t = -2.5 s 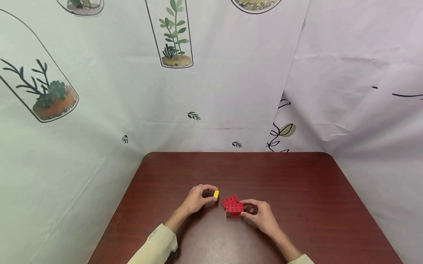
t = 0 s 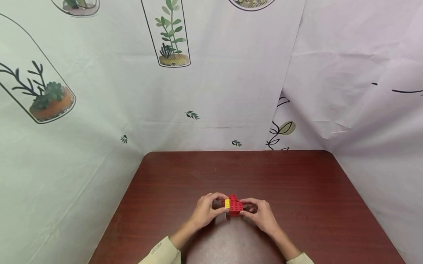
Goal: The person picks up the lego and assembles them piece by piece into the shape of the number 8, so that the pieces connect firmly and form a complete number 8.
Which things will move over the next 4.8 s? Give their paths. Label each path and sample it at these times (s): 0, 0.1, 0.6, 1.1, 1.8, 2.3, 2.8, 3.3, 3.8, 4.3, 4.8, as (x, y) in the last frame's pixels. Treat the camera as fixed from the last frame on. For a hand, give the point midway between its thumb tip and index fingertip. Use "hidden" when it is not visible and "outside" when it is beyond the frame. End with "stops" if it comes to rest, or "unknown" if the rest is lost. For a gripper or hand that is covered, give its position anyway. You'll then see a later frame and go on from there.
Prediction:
right hand: (238, 211) (238, 210) (238, 210) (238, 211) (238, 211) (238, 211) (246, 209) (245, 207) (242, 207) (243, 209) (247, 212)

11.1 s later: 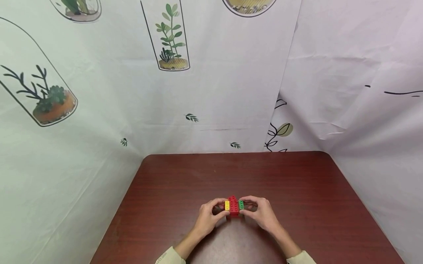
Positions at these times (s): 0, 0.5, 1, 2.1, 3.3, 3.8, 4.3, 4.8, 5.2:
left hand: (226, 210) (226, 210) (227, 210) (227, 210) (220, 202) (221, 205) stops

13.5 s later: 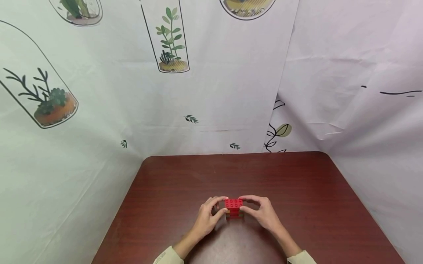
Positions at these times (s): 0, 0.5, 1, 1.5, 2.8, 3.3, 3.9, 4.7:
small yellow lego brick: (228, 213) (228, 213) (228, 213) (228, 213) (228, 213) (227, 209) (227, 203) (227, 194)
small green lego brick: hidden hidden hidden hidden (240, 211) (240, 209) (240, 203) (239, 194)
wide red lego brick: (234, 204) (233, 204) (234, 204) (233, 204) (234, 204) (234, 203) (234, 195) (233, 189)

